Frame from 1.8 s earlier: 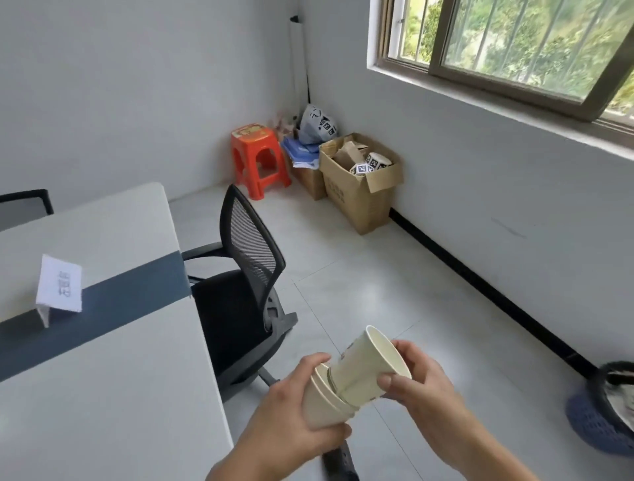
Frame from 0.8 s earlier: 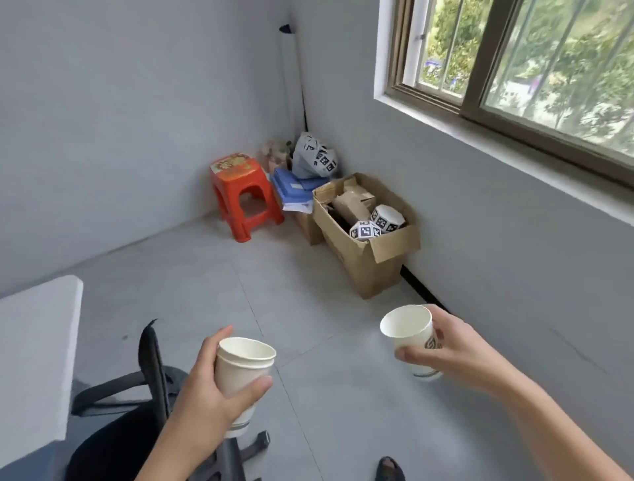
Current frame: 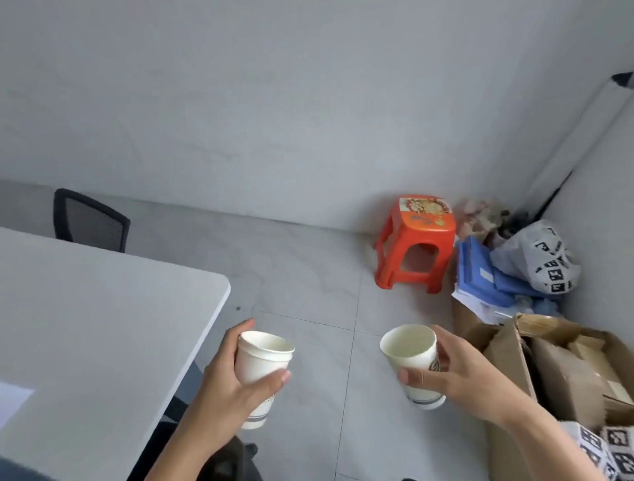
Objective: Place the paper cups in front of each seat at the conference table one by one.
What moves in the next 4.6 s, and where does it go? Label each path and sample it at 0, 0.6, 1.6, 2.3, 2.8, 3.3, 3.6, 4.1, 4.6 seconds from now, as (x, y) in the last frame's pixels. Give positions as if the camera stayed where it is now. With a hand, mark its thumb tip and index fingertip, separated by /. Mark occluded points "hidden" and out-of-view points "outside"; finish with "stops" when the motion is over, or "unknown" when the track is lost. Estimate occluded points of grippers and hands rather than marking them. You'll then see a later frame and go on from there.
white paper cup: (414, 364) (269, 220) (25, 324) (4, 353) stops
white paper cup: hidden hidden hidden hidden (29, 207) (163, 118) (173, 104) (137, 92) (83, 81)
white paper cup: (261, 373) (197, 277) outside outside (68, 262) (180, 180) (177, 169) (112, 145) (69, 133)
left hand: (287, 378)/(260, 322) (218, 268)/(175, 261) (12, 376)/outside outside (97, 254)/(60, 248) (197, 175)/(176, 171) (192, 166)/(167, 164) (124, 140)/(104, 142) (81, 128)/(61, 133)
right hand: (396, 382)/(403, 348) (265, 230)/(258, 217) (24, 335)/(14, 322) (22, 331)/(14, 325) (97, 258)/(93, 257) (190, 165)/(178, 170) (194, 142)/(187, 146) (155, 123)/(153, 122) (105, 114)/(100, 116)

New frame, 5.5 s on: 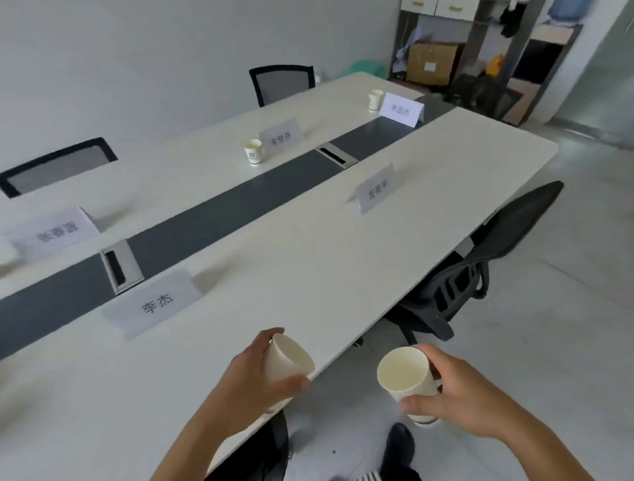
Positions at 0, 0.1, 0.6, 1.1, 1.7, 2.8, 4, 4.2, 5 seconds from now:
white paper cup: (409, 383) (394, 348) (309, 258) (211, 240) (206, 254) (202, 257) stops
white paper cup: (284, 366) (265, 355) (248, 329) (178, 304) (168, 287) (466, 243) outside outside (602, 96)
left hand: (307, 379)/(287, 328) (289, 361)/(263, 321) (272, 319)/(231, 313) (195, 295)/(162, 295) (182, 286)/(157, 277) (466, 273)/(455, 249) outside outside (557, 109)/(539, 112)
right hand: (400, 410)/(399, 361) (388, 372)/(382, 332) (309, 268)/(299, 251) (207, 251)/(206, 231) (214, 263)/(215, 245) (483, 249)/(463, 231) outside outside (604, 100)/(590, 93)

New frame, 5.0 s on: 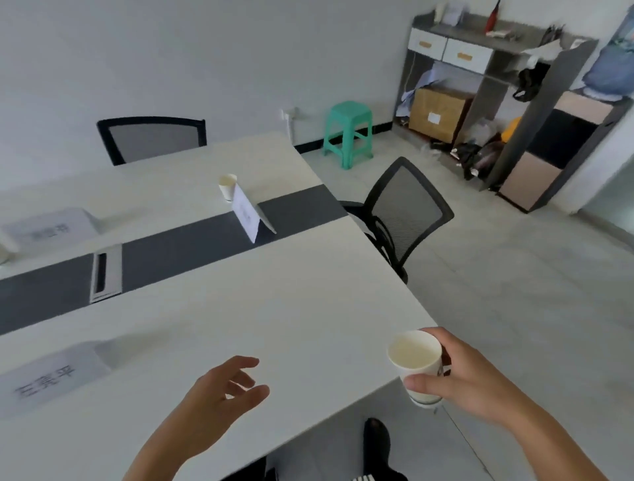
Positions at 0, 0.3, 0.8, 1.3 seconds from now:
white paper cup: (418, 366) (356, 283) (228, 281) (144, 293)
left hand: (270, 390)/(266, 367) (258, 344)/(248, 329) (190, 371)/(176, 370) (157, 370)/(149, 372)
right hand: (404, 387)/(408, 340) (349, 300)/(344, 271) (224, 294)/(218, 273) (140, 309)/(143, 284)

